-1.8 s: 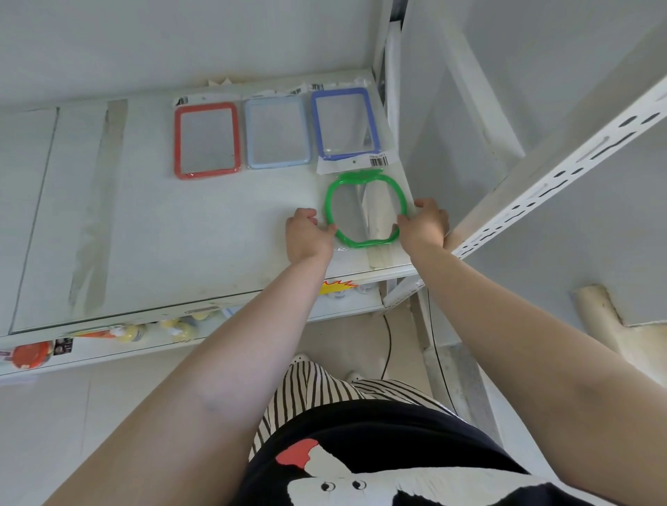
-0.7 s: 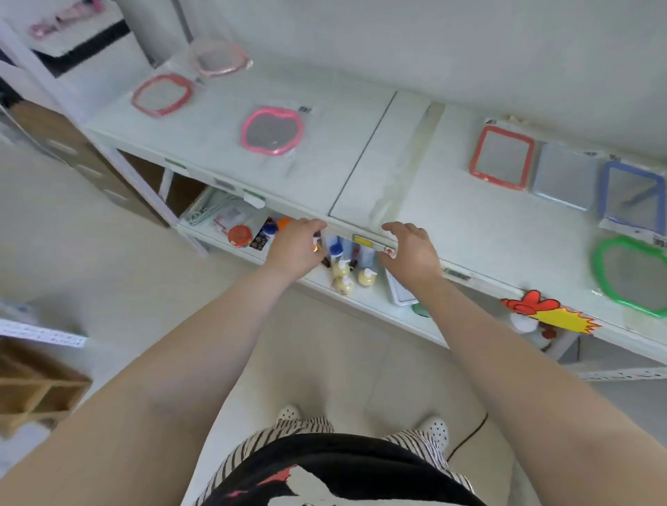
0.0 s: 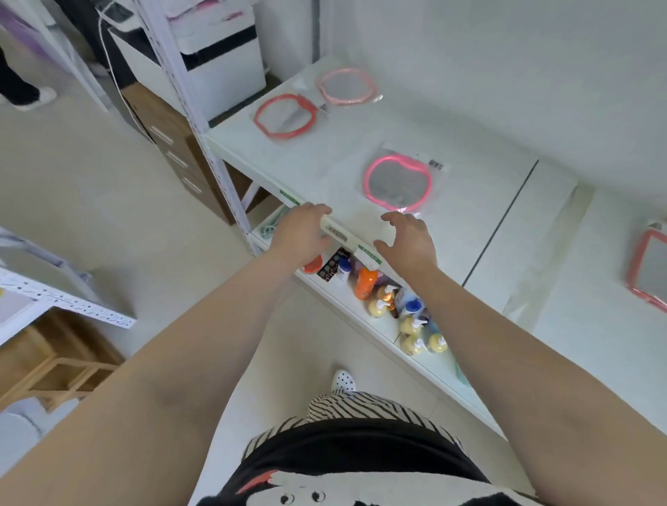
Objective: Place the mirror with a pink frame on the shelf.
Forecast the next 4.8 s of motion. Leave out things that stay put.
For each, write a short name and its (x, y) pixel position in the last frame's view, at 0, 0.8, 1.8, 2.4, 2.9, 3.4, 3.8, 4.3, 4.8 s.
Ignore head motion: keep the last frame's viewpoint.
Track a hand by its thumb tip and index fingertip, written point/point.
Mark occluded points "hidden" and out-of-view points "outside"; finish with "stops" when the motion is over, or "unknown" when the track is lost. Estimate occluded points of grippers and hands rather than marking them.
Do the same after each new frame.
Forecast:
pink apple-shaped mirror: (398, 184) (396, 181) (476, 349) outside outside outside outside outside outside
left hand: (327, 235)/(328, 210) (370, 179)/(376, 170) (446, 315)/(461, 300) outside outside outside outside outside outside
right hand: (379, 240)/(385, 215) (390, 197)/(429, 196) (465, 386)/(486, 400) outside outside outside outside outside outside

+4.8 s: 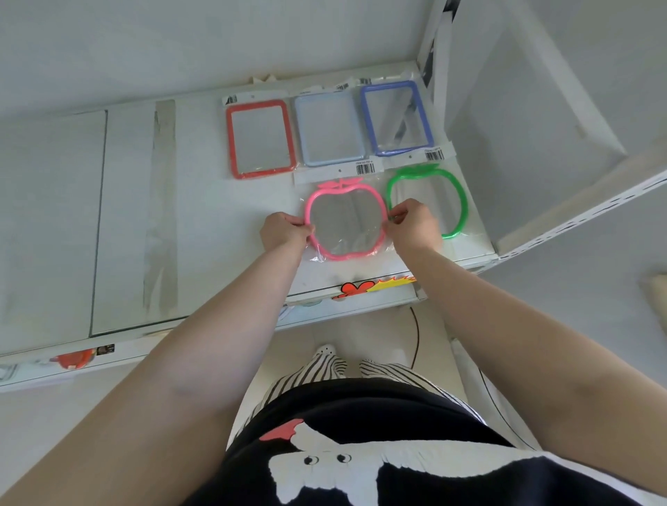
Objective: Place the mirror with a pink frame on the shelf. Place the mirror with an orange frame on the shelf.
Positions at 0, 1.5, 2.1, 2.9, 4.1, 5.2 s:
left hand: (313, 229)/(309, 224) (378, 240)/(365, 197) (350, 215)/(347, 193) (135, 404)/(135, 374) outside outside
right hand: (391, 224)/(389, 216) (411, 221)/(438, 195) (408, 209)/(426, 190) (206, 357)/(191, 332) outside outside

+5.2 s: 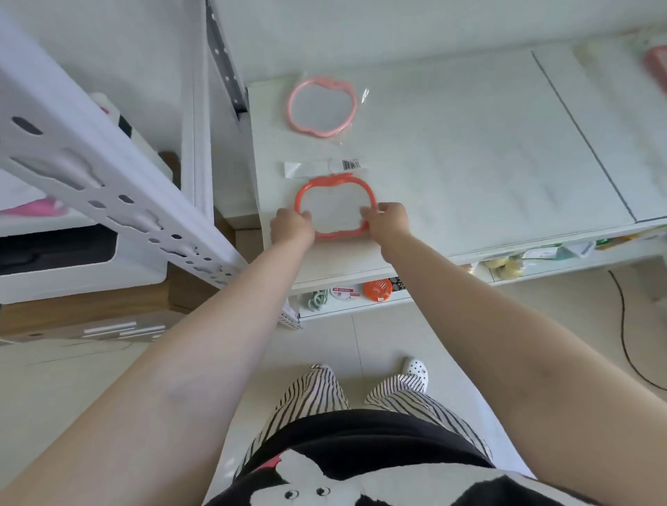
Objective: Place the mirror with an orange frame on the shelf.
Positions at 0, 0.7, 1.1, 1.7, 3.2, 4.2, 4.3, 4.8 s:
orange apple-shaped mirror: (336, 207) (481, 225) outside outside outside outside stops
left hand: (302, 212)/(291, 218) (454, 229)/(441, 223) (654, 314)/(638, 303) outside outside outside outside outside
right hand: (364, 209)/(364, 211) (530, 243)/(525, 248) outside outside outside outside outside outside

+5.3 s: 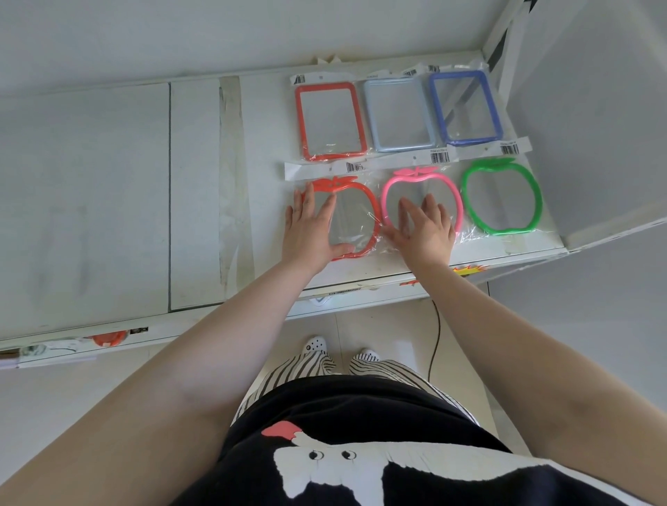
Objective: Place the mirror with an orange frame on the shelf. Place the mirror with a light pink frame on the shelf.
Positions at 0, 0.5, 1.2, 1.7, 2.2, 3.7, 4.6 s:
left hand: (354, 244)/(330, 189) (353, 244)/(330, 189) (318, 253)/(305, 224) (214, 385)/(203, 351) outside outside outside
right hand: (384, 223)/(404, 200) (382, 223)/(401, 205) (362, 244)/(369, 218) (274, 345)/(267, 315) (59, 448)/(53, 423) outside outside

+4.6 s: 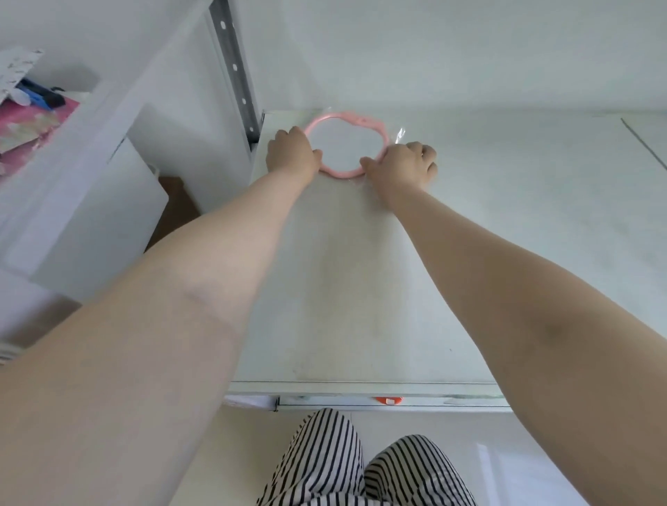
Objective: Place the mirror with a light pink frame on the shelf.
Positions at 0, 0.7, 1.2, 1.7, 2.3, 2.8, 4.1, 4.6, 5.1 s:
light pink apple-shaped mirror: (345, 145) (426, 192) (538, 407) outside outside outside outside outside outside
left hand: (315, 148)/(294, 141) (383, 221)/(383, 217) (468, 434)/(487, 425) outside outside outside outside outside outside
right hand: (367, 159)/(384, 164) (506, 217)/(508, 189) outside outside outside outside outside outside outside

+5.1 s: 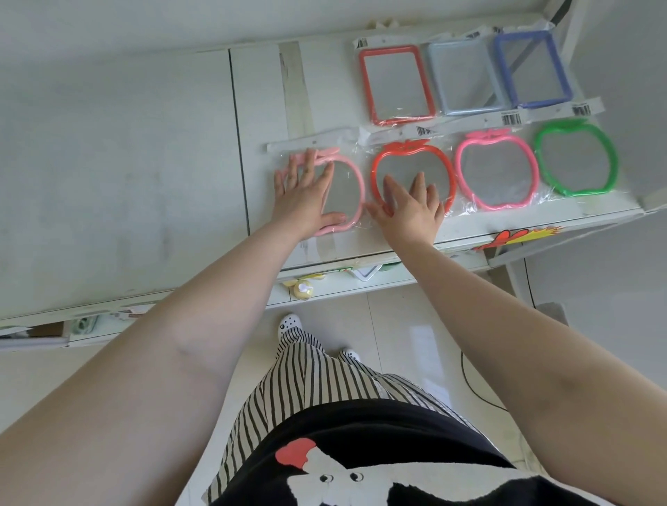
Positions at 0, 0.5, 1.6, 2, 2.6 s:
left hand: (343, 215)/(329, 159) (362, 173)/(363, 134) (528, 166)/(513, 119) (525, 173)/(506, 119) (535, 190)/(502, 153)
right hand: (369, 200)/(389, 179) (383, 190)/(400, 169) (558, 142)/(567, 116) (541, 146)/(547, 119) (565, 178)/(594, 149)

